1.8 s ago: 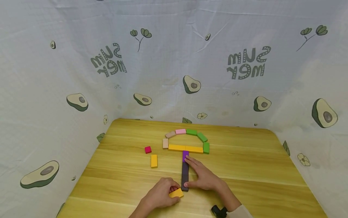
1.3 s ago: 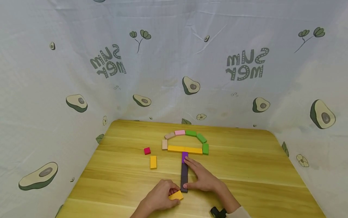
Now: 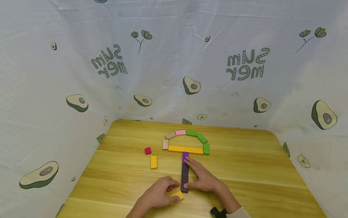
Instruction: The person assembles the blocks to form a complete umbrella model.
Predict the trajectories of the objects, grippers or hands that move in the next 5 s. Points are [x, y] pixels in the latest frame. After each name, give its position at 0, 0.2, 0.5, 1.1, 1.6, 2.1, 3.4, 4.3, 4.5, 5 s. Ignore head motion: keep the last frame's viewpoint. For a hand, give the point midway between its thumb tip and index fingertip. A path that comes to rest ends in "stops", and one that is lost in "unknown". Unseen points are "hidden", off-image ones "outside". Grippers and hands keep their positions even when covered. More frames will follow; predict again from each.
yellow rectangular block: [154, 162] [154, 162] [154, 162] [154, 162] [154, 162] [154, 162] [160, 177] [162, 189] stops
left hand: [186, 194] [182, 186] [170, 172] [162, 164] [162, 164] [162, 164] [169, 180] [171, 192] stops

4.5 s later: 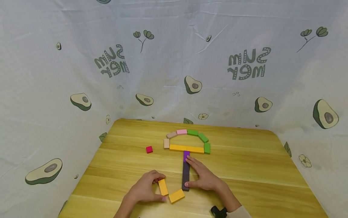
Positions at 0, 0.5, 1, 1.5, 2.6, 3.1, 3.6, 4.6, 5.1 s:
small red cube block: [149, 149] [149, 149] [149, 149] [149, 149] [149, 149] [149, 149] [149, 149] [155, 155] [161, 167]
left hand: [173, 190] [172, 191] [172, 191] [173, 192] [167, 173] [159, 157] [155, 152] [161, 156] [167, 169]

